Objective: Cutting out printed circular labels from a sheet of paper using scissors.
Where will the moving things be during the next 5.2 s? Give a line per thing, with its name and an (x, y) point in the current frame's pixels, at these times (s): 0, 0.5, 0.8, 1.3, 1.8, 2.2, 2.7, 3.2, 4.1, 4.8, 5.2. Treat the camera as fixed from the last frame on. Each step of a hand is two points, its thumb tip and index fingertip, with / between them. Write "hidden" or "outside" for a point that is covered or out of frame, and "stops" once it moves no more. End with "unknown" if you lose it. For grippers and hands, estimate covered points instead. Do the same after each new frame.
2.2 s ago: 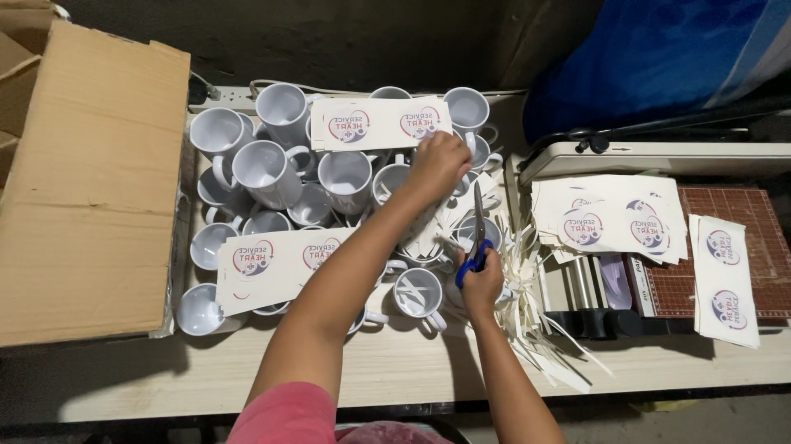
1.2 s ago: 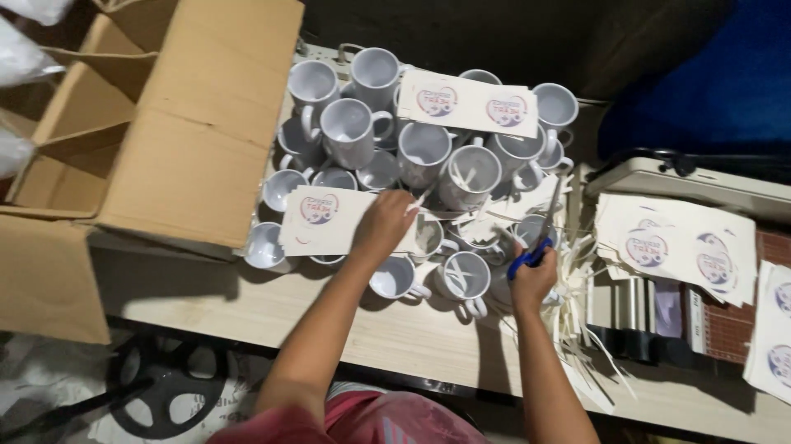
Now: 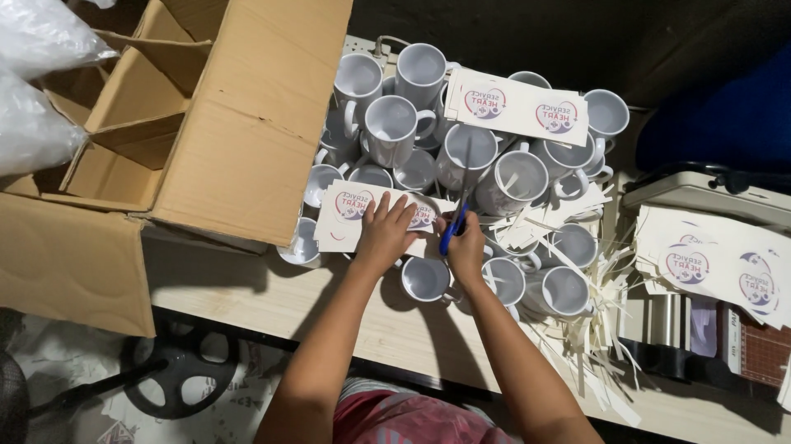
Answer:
blue-handled scissors: (460, 211) (456, 209) (496, 217) (553, 227) (622, 181) (627, 90) (594, 90) (584, 127) (472, 197) (475, 199) (545, 143)
paper strip with two round logos: (377, 218) (381, 218) (425, 211) (473, 212) (524, 155) (539, 89) (528, 89) stops
paper strip with two round logos: hidden hidden (401, 202) (401, 202) (401, 202) (401, 202) (401, 202) (401, 202) (394, 213) (410, 201) (450, 161)
left hand: (419, 239)/(413, 206) (408, 229)/(419, 211) (384, 215)/(394, 196) (417, 202)/(404, 182) (461, 135)/(459, 134) (472, 77)/(469, 74) (470, 87)/(465, 69) (434, 115)/(433, 108) (364, 206)/(340, 172) (371, 175)/(374, 166) (433, 191)/(422, 197)
right hand: (437, 219)/(450, 217) (437, 222)/(450, 221) (481, 222)/(485, 219) (527, 238)/(537, 235) (583, 189)/(587, 188) (595, 107)/(612, 110) (588, 119)/(598, 108) (559, 144)/(571, 141) (461, 216)/(466, 203) (451, 215)/(464, 208) (536, 152)/(513, 156)

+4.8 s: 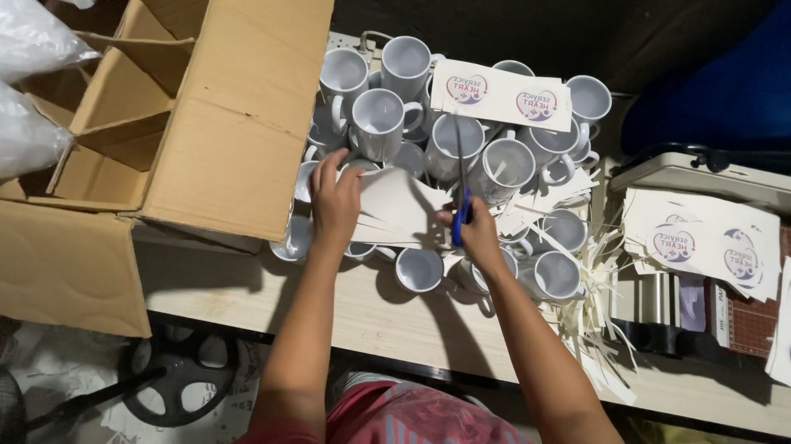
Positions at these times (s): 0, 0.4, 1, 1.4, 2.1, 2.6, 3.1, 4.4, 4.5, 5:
blue-handled scissors: (462, 197) (527, 139) (608, 168) (613, 181) (539, 227) (538, 223) (545, 223) (570, 203) (571, 200) (509, 256)
paper strip with two round logos: (395, 202) (430, 161) (494, 156) (529, 159) (482, 127) (485, 131) (491, 156) (523, 181) (523, 169) (497, 94)
left hand: (357, 179)/(359, 169) (416, 192)/(404, 198) (476, 193)/(488, 163) (480, 157)/(491, 157) (460, 141)/(465, 135) (463, 146)/(467, 139) (467, 167)/(472, 167) (496, 173)/(494, 167) (494, 170)/(494, 167) (463, 116)/(461, 128)
right hand: (439, 214)/(451, 207) (518, 148)/(497, 153) (556, 171)/(575, 171) (567, 188)/(587, 186) (540, 267)/(511, 241) (523, 248)/(516, 248) (532, 246)/(521, 240) (529, 226)/(541, 217) (533, 215)/(546, 208) (511, 301)/(485, 267)

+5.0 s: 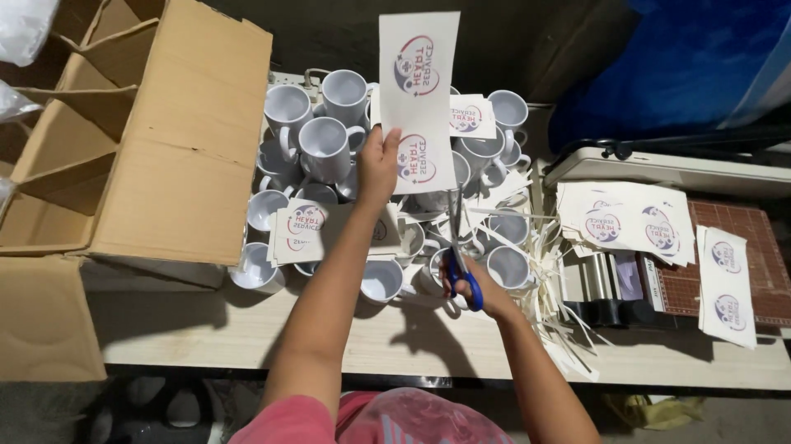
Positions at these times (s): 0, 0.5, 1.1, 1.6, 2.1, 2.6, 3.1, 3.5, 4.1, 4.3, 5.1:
blue-handled scissors: (456, 250) (452, 236) (460, 224) (469, 227) (475, 238) (477, 236) (482, 237) (486, 219) (542, 181) (518, 192) (469, 235)
paper strip with two round logos: (417, 105) (433, 103) (440, 125) (446, 143) (454, 162) (455, 179) (459, 198) (446, 204) (428, 174) (412, 166) (413, 163)
left hand: (396, 130)/(397, 142) (410, 131)/(404, 147) (420, 149)/(421, 160) (425, 166)/(421, 180) (433, 182)/(430, 194) (433, 195)/(435, 205) (438, 211)/(437, 220) (422, 212)/(425, 216) (438, 209)/(443, 218) (437, 174)/(443, 186) (435, 165)/(439, 179)
right hand: (462, 289)/(439, 266) (450, 262)/(442, 260) (444, 243)/(445, 247) (448, 232)/(448, 234) (452, 224)/(447, 215) (462, 217)/(453, 206) (467, 221)/(462, 208) (473, 228)/(462, 237) (500, 187)/(510, 187) (487, 206)/(492, 203) (467, 268)/(452, 256)

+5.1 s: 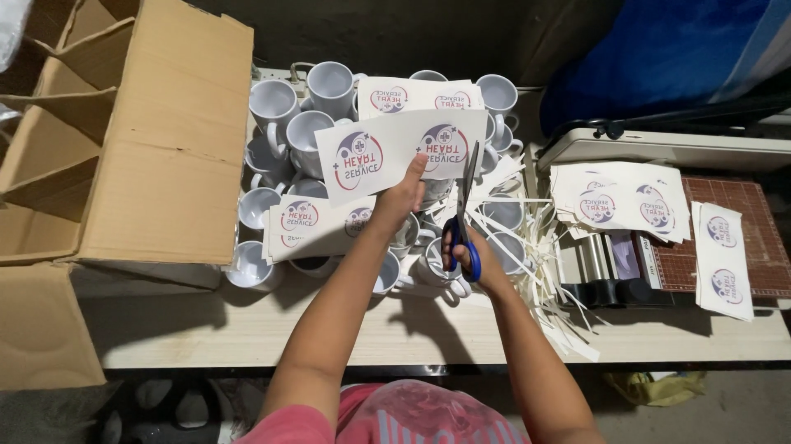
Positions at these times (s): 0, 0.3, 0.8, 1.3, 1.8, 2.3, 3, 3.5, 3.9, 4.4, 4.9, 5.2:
blue-handled scissors: (461, 222) (458, 221) (465, 216) (461, 232) (475, 217) (453, 249) (451, 241) (462, 241) (477, 249) (488, 246) (494, 240) (492, 237)
paper strip with two round logos: (400, 152) (402, 152) (416, 164) (418, 167) (439, 138) (435, 119) (440, 129) (449, 149) (460, 164) (472, 183) (474, 199) (466, 203)
left hand: (423, 153)/(428, 167) (423, 156)/(426, 177) (433, 169)/(420, 210) (436, 184)/(431, 198) (422, 158)/(417, 163) (415, 135)/(410, 146) (418, 143)/(410, 154) (428, 161)/(423, 173) (438, 174)/(435, 187) (448, 190)/(449, 199) (453, 204)/(454, 207) (443, 204)/(449, 207)
right hand: (460, 255)/(445, 244) (447, 243)/(446, 246) (453, 237)/(449, 239) (466, 246)/(449, 248) (452, 233)/(455, 231) (458, 280)/(439, 268) (441, 262)/(441, 267) (445, 249)/(449, 257) (458, 242)/(454, 236) (469, 229)/(461, 225) (478, 225)/(469, 217) (480, 226)/(468, 226)

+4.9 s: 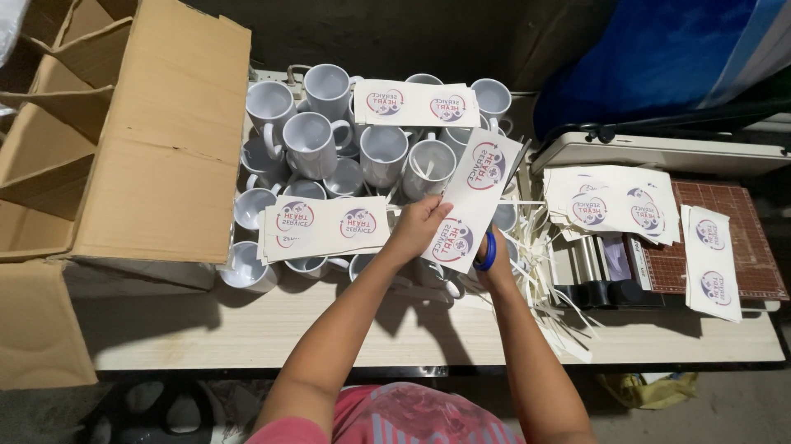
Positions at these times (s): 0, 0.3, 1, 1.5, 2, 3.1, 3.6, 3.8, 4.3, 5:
blue-handled scissors: (491, 241) (489, 238) (551, 211) (499, 224) (447, 250) (442, 238) (447, 228) (445, 230) (455, 243) (473, 260)
paper strip with two round logos: (471, 200) (463, 204) (459, 201) (433, 172) (419, 114) (416, 117) (425, 131) (427, 132) (437, 151) (454, 187)
left hand: (450, 205)/(451, 208) (440, 204)/(446, 208) (395, 201)/(409, 193) (429, 191)/(432, 188) (398, 126)/(396, 131) (395, 131)/(390, 140) (405, 143)/(403, 150) (405, 144)/(404, 149) (417, 160)/(415, 157) (435, 192)/(437, 193)
right hand: (475, 226)/(465, 218) (477, 227)/(465, 228) (518, 213)/(527, 211) (467, 234)/(469, 235) (454, 280)/(433, 264) (433, 260)/(436, 266) (435, 248)/(436, 255) (432, 249)/(435, 259) (437, 241)/(441, 256) (451, 241)/(444, 243)

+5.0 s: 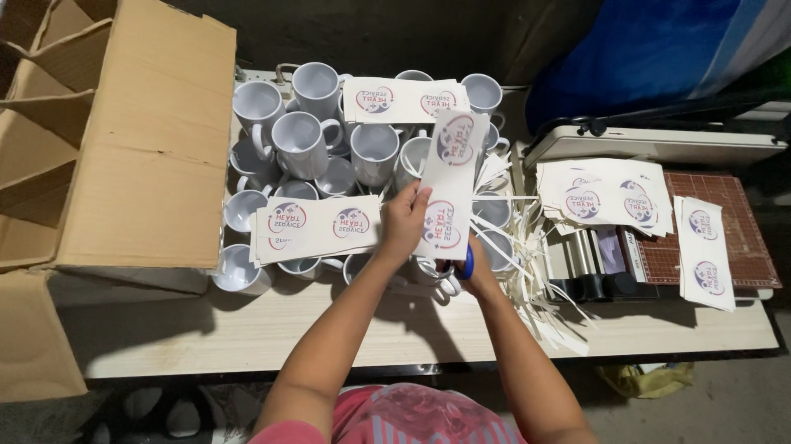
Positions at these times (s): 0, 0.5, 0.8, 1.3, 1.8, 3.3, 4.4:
blue-handled scissors: (468, 258) (474, 255) (472, 254) (472, 249) (474, 214) (493, 196) (492, 197)
paper strip with two round logos: (449, 185) (453, 197) (454, 200) (451, 208) (415, 174) (416, 99) (421, 104)
left hand: (429, 190)/(431, 190) (436, 204)/(436, 201) (436, 205)/(437, 201) (434, 211)/(435, 205) (400, 183)/(398, 179) (436, 141)/(442, 76) (428, 140)/(442, 77)
right hand: (446, 238)/(440, 241) (461, 228)/(448, 222) (456, 232)/(447, 224) (457, 229)/(448, 221) (460, 224)/(471, 226) (478, 207)/(491, 206) (477, 207)/(490, 205)

